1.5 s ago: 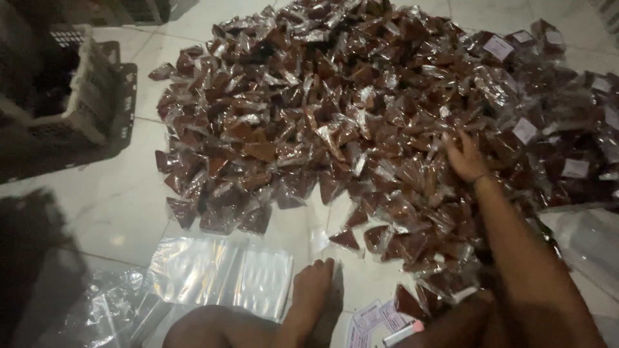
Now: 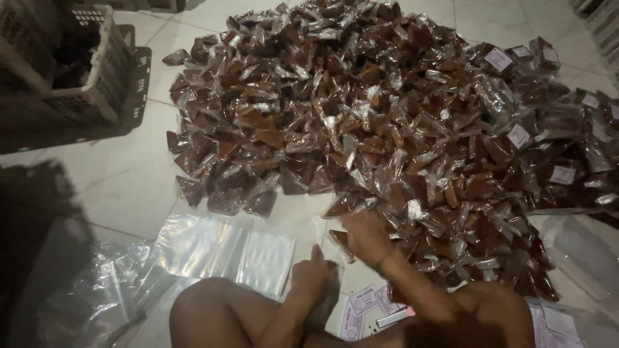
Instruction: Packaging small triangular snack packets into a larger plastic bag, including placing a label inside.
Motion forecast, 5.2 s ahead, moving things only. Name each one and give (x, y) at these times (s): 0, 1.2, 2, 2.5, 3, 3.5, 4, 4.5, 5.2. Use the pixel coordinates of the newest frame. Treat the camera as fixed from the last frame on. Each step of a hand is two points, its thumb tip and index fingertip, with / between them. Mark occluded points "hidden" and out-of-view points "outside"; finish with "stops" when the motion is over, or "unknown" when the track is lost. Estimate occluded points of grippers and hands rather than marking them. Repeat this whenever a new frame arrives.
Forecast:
clear plastic bag: (314, 242) (314, 247) (310, 242) (304, 236) (310, 240) (316, 239) (316, 229) (325, 232) (311, 223)
brown triangular snack packet: (340, 242) (347, 249) (346, 247) (331, 254) (339, 255) (336, 256) (334, 251) (334, 240) hidden
brown triangular snack packet: hidden (354, 247) (352, 247) (349, 253) (347, 260) (344, 254) (340, 248) (337, 242) hidden
brown triangular snack packet: hidden hidden hidden (368, 242) (368, 242) (368, 242) (368, 242) (369, 242) (336, 248)
left hand: (334, 270)/(323, 256) (340, 272)/(338, 268) (335, 272)/(328, 271) (311, 260)/(314, 251) (331, 270)/(331, 243) (334, 272)/(337, 262) (334, 261)/(336, 239) (327, 263)/(332, 245) (320, 231)/(339, 227)
right hand: (331, 226)/(347, 234) (353, 252)/(351, 236) (353, 249)/(342, 238) (332, 263)/(328, 249) (341, 269)/(346, 244) (346, 267)/(338, 242) (341, 254)/(342, 247) (381, 253)/(366, 249) (385, 221)/(387, 222)

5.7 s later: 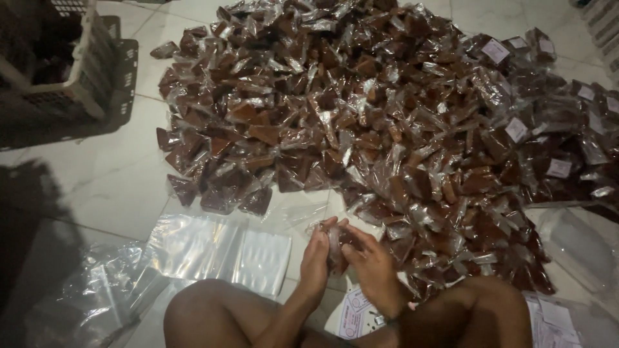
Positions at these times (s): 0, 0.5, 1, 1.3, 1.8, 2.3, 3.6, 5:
clear plastic bag: (308, 218) (308, 218) (319, 232) (322, 235) (330, 233) (326, 231) (311, 212) (313, 221)
brown triangular snack packet: (333, 247) (333, 249) (357, 282) (339, 264) (338, 247) hidden hidden hidden
brown triangular snack packet: (345, 244) (340, 251) (360, 273) (346, 259) (342, 246) hidden hidden hidden
brown triangular snack packet: hidden hidden hidden hidden hidden hidden (328, 227) (362, 262)
brown triangular snack packet: hidden hidden hidden hidden (360, 201) (360, 201) (358, 191) (366, 255)
left hand: (321, 234)/(335, 218) (320, 234)/(327, 222) (333, 264)/(313, 222) (329, 269)/(300, 234) (340, 261)/(329, 221) (354, 265)/(352, 243) (299, 213)/(344, 208) (324, 266)/(324, 265)
right hand: (347, 252)/(348, 227) (327, 275)/(350, 231) (368, 297)/(359, 273) (340, 273)/(342, 252) (342, 252)/(335, 244) (355, 229)/(345, 241) (367, 191)/(361, 177) (378, 268)/(371, 250)

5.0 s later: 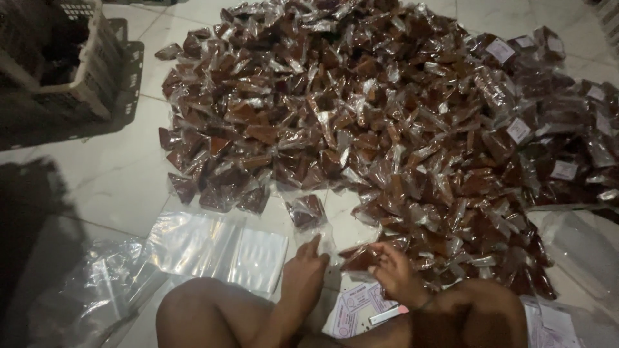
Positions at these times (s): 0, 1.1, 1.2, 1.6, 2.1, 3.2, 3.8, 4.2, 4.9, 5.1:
clear plastic bag: (309, 220) (313, 221) (313, 218) (312, 217) (292, 203) stops
brown triangular snack packet: (358, 262) (328, 240) (328, 240) hidden hidden hidden hidden hidden hidden hidden
brown triangular snack packet: (362, 254) (332, 238) (332, 238) hidden hidden hidden hidden hidden hidden hidden
brown triangular snack packet: (370, 212) (370, 212) (370, 212) (368, 202) (323, 222) (297, 221) (295, 221) (300, 223) (298, 224) (306, 231)
brown triangular snack packet: hidden hidden hidden hidden hidden hidden hidden (338, 182) (330, 202) (341, 225)
left hand: (319, 265)/(320, 264) (334, 270)/(328, 246) (329, 272)/(326, 239) (317, 263)/(318, 231) (332, 235)/(320, 209) (282, 211)/(307, 199) (279, 213)/(300, 196) (287, 210)/(302, 199) (285, 212)/(292, 196) (292, 218)/(297, 201)
right hand: (373, 268)/(367, 249) (341, 256)/(324, 229) (337, 244)/(331, 233) (364, 224)/(357, 212) (334, 222)/(325, 194) (327, 193)/(343, 183) (340, 207)/(322, 192) (337, 185)/(334, 179) (341, 199)/(337, 183) (351, 224)/(348, 208)

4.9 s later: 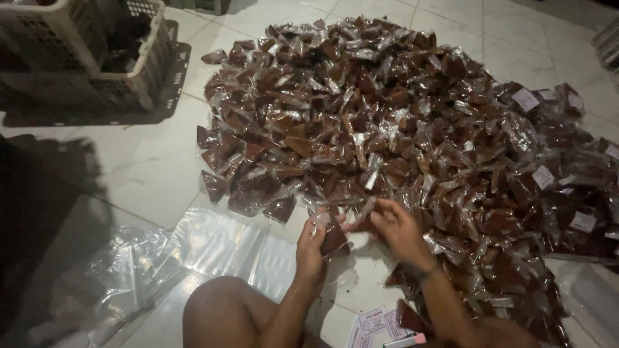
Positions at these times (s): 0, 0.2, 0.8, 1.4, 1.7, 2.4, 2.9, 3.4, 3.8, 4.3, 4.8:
clear plastic bag: (324, 217) (324, 217) (327, 229) (328, 237) (327, 232) (328, 233) (332, 236) (334, 237) (334, 238) (337, 259) (339, 268)
white and purple paper label: hidden hidden hidden hidden hidden (374, 316) (374, 311) (381, 291) (364, 291) (344, 264) (341, 265)
brown triangular snack packet: (333, 237) (339, 245) (369, 249) (364, 301) (342, 273) (335, 251) hidden hidden hidden hidden hidden
brown triangular snack packet: (364, 219) (375, 243) (374, 244) (367, 294) (344, 269) (338, 249) hidden hidden hidden hidden hidden
left hand: (320, 224)/(327, 209) (327, 230)/(331, 214) (352, 264)/(344, 244) (328, 284)/(310, 249) (335, 285)/(309, 255) (344, 281)/(342, 278) (357, 274)/(349, 261) (374, 282)/(352, 282) (352, 291)/(350, 290) (377, 313)/(379, 318) (322, 251)/(317, 244)
right hand: (375, 218)/(371, 202) (385, 244)/(382, 228) (365, 261)/(379, 239) (369, 312)/(367, 289) (341, 284)/(334, 261) (354, 265)/(348, 249) (376, 310)/(385, 307) (392, 297)/(391, 299) (368, 289)/(367, 292) (357, 270)/(362, 264) (349, 270)/(359, 275)

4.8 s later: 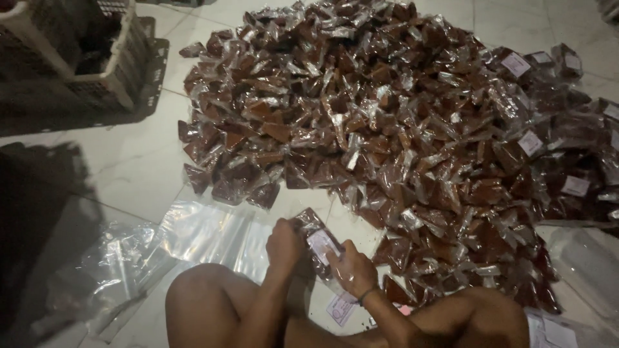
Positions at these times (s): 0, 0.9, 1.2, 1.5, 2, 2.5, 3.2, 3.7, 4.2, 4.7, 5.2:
clear plastic bag: (322, 249) (324, 230) (319, 227) (319, 218) (312, 208) (312, 208) (316, 220) (317, 217) (317, 218) (325, 229) (325, 228)
white and purple paper label: (322, 246) (321, 223) (316, 218) (314, 208) (309, 201) (309, 201) (312, 209) (311, 203) (310, 202) (312, 206) (314, 210)
brown triangular snack packet: hidden (376, 211) (376, 211) (373, 206) (346, 215) (329, 220) (373, 238) (387, 246) (352, 261) (340, 250) (335, 243)
brown triangular snack packet: hidden hidden hidden hidden hidden (374, 200) (375, 230) (390, 239) (358, 258) (343, 247) (338, 240)
left hand: (303, 233)/(299, 227) (347, 279)/(343, 253) (345, 273)/(340, 275) (335, 249)/(330, 247) (354, 232)/(341, 198) (301, 197)/(341, 200) (357, 255)/(342, 244) (347, 276)/(347, 252) (347, 274)/(344, 248) (357, 291)/(365, 269) (352, 281)/(353, 274)
right hand: (330, 251)/(341, 255) (348, 268)/(339, 251) (343, 257)/(342, 250) (380, 195)/(392, 186) (357, 210)/(350, 197) (386, 195)/(376, 188) (376, 249)/(387, 223) (394, 254)/(398, 225) (354, 276)/(356, 252) (369, 245)/(357, 234) (347, 258)/(356, 230)

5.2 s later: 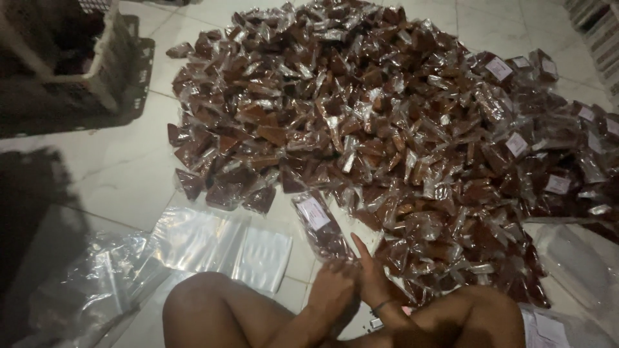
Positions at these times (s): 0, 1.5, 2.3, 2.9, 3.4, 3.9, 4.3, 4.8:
clear plastic bag: (325, 232) (380, 302) (405, 311) (399, 310) (389, 304) (385, 286) (371, 293) (371, 295)
left hand: (354, 285)/(355, 278) (382, 283)/(378, 280) (395, 315)/(401, 295) (385, 297)/(385, 297) (389, 324)/(404, 298) (378, 279)/(374, 276) (369, 273)/(376, 278) (373, 272)/(368, 251)
right hand: (346, 261)/(355, 233) (383, 296)/(373, 294) (434, 283)/(424, 283) (419, 300)/(431, 311) (401, 320)/(405, 320) (389, 277)/(383, 272) (381, 277)/(381, 268) (384, 279)/(377, 271)

